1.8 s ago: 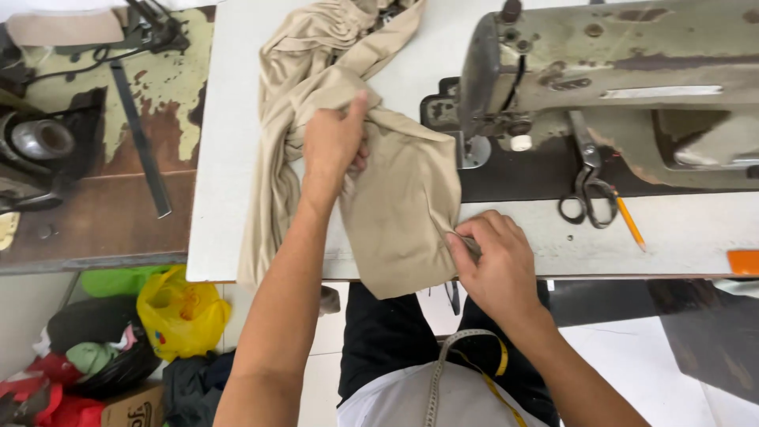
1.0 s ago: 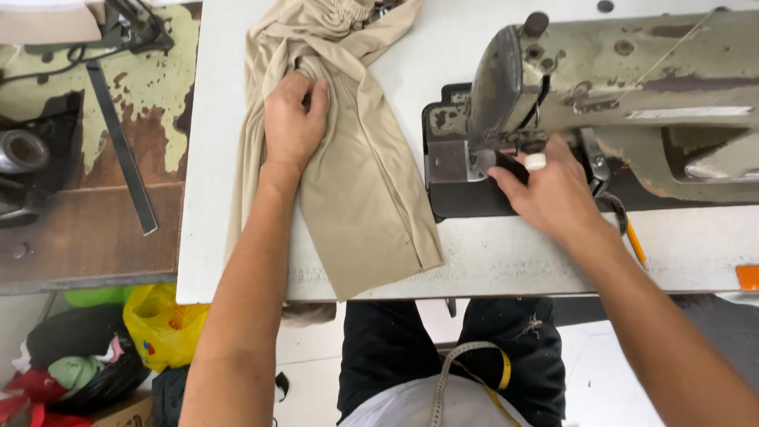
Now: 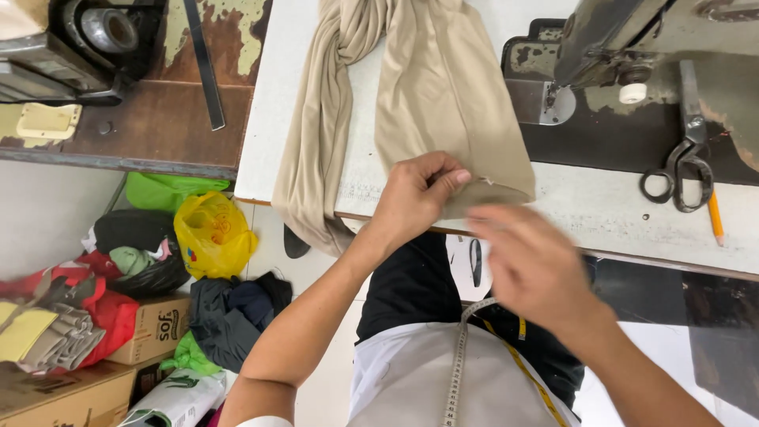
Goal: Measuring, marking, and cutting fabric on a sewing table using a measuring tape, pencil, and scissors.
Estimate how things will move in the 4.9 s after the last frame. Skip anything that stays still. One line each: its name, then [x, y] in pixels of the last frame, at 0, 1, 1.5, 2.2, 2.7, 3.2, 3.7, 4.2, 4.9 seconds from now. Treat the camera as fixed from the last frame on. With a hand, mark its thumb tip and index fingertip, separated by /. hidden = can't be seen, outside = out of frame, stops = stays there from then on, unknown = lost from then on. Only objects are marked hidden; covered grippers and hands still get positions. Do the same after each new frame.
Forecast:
beige fabric trousers: [409, 65] [419, 69] [418, 76] [414, 78] [418, 79] [415, 76] [413, 82] stops
left hand: [466, 173]/[464, 177] [430, 225]/[425, 225] [447, 236]/[434, 232] [456, 226]/[453, 222] [459, 209]/[452, 202] [437, 208]/[462, 173] [450, 212]/[438, 212] [449, 207]/[439, 209] [443, 199]/[423, 207]
right hand: [499, 228]/[468, 217] [494, 213]/[475, 192] [472, 230]/[468, 222] [469, 224]/[469, 219] [469, 213]/[470, 214] [464, 216]/[473, 218] [464, 206]/[469, 210] [466, 208]/[468, 206] [467, 196]/[468, 196]

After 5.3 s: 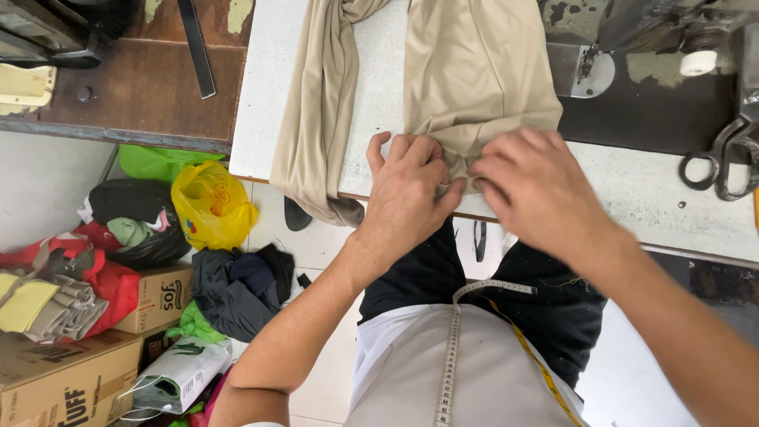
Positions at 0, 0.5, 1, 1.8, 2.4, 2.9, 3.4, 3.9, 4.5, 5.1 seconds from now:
beige fabric trousers: [429, 47] outside [406, 40] [414, 42] [421, 2] outside outside outside outside [422, 22]
left hand: [459, 181]/[438, 187] [508, 160]/[541, 126] [524, 171]/[566, 150] [551, 175]/[549, 138] [592, 106]/[597, 37] [605, 93]/[591, 42] [606, 90]/[585, 45] [587, 76]/[571, 76] [445, 64]/[446, 55] [565, 143]/[562, 141]
right hand: [476, 185]/[474, 176] [471, 222]/[468, 182] [573, 211]/[536, 182] [532, 229]/[529, 201] [619, 71]/[640, 82] [631, 88]/[632, 96] [627, 88]/[635, 96] [538, 134]/[568, 79] [571, 143]/[581, 135] [497, 209]/[499, 188]

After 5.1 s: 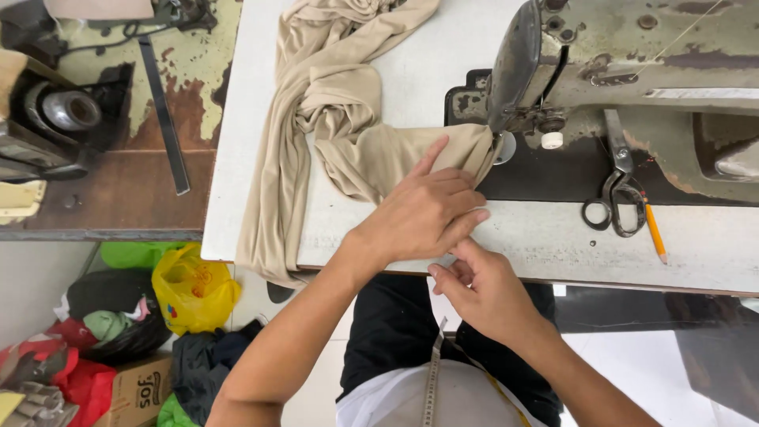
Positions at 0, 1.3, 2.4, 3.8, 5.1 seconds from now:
beige fabric trousers: [344, 128] [341, 127] [350, 118] [352, 109] [350, 105]
left hand: [468, 209]/[470, 206] [457, 216]/[450, 223] [485, 219]/[486, 185] [481, 188]/[487, 157] [471, 155]/[472, 154]
right hand: [430, 267]/[431, 248] [483, 188]/[477, 184] [499, 232]/[498, 230] [500, 195]/[498, 193] [496, 173]/[491, 165]

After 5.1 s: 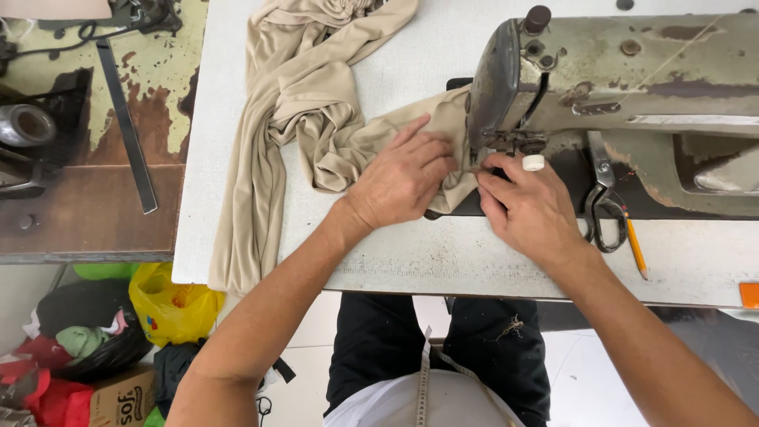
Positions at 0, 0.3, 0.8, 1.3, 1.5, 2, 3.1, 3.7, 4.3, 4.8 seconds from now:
beige fabric trousers: [323, 125] [316, 127] [304, 138] stops
left hand: [450, 176]/[451, 174] [435, 230]/[456, 212] [421, 221]/[430, 226] [453, 231]/[443, 232] [447, 180]/[445, 176] [425, 184]/[425, 185] [436, 173]/[437, 175] [448, 160]/[448, 155] [440, 151]/[451, 156] [453, 171]/[465, 173]
right hand: [476, 191]/[472, 183] [457, 255]/[462, 262] [434, 296]/[420, 272] [465, 175]/[472, 168] [472, 173]/[470, 167] [472, 176]/[468, 173] [472, 179]/[469, 178] [477, 187]/[470, 170] [475, 187]/[468, 173] [474, 188]/[466, 186]

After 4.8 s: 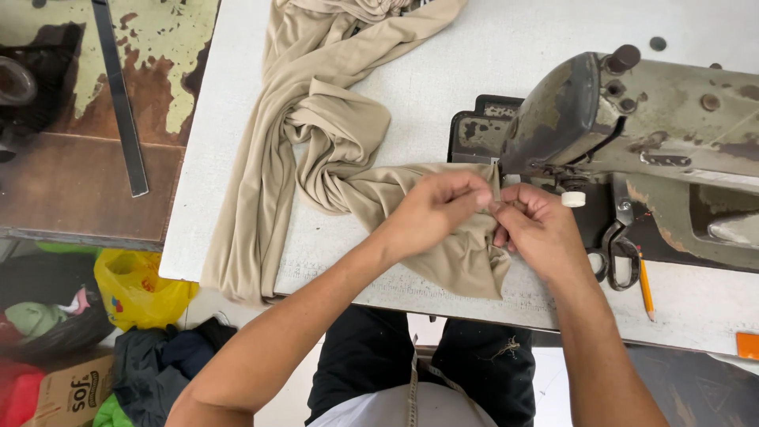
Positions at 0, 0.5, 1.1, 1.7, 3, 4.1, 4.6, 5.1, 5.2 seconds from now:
beige fabric trousers: [332, 142] [334, 137] [334, 141] [338, 148] [325, 142] [325, 141] [334, 146] [348, 144] [349, 142]
left hand: [487, 196]/[499, 199] [466, 218]/[485, 225] [413, 242]/[440, 237] [89, 317]/[23, 338] [441, 290]/[452, 266] [436, 280]/[429, 289] [459, 295]/[448, 308] [488, 278]/[484, 270] [487, 276]/[484, 269]
right hand: [498, 211]/[489, 209] [499, 212]/[489, 209] [499, 206]/[492, 206] [499, 207]/[490, 207] [480, 263]/[462, 256] [466, 256]/[462, 247] [477, 275]/[464, 270] [503, 297]/[501, 293] [502, 295]/[500, 290]

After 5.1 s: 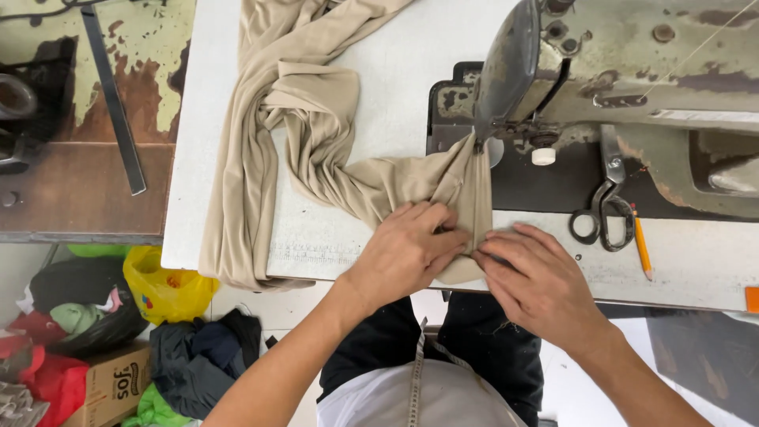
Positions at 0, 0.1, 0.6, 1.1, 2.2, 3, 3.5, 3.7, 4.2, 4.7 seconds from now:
beige fabric trousers: [311, 125] [312, 123] [311, 121] [312, 119] [309, 118] [310, 116] [309, 116] [309, 119] [297, 118] [296, 140]
left hand: [464, 247]/[460, 240] [463, 246]/[461, 239] [457, 238]/[453, 241] [458, 217]/[459, 219] [462, 182]/[450, 188] [463, 160]/[446, 165] [459, 182]/[452, 187] [464, 324]/[454, 324] [346, 178]/[352, 164] [440, 211]/[444, 201]
right hand: [481, 266]/[479, 262] [479, 263]/[477, 259] [480, 261]/[472, 248] [476, 254]/[475, 234] [475, 227]/[478, 202] [472, 209]/[479, 177] [478, 207]/[477, 175] [480, 218]/[464, 216] [453, 184]/[451, 182] [461, 226]/[455, 211]

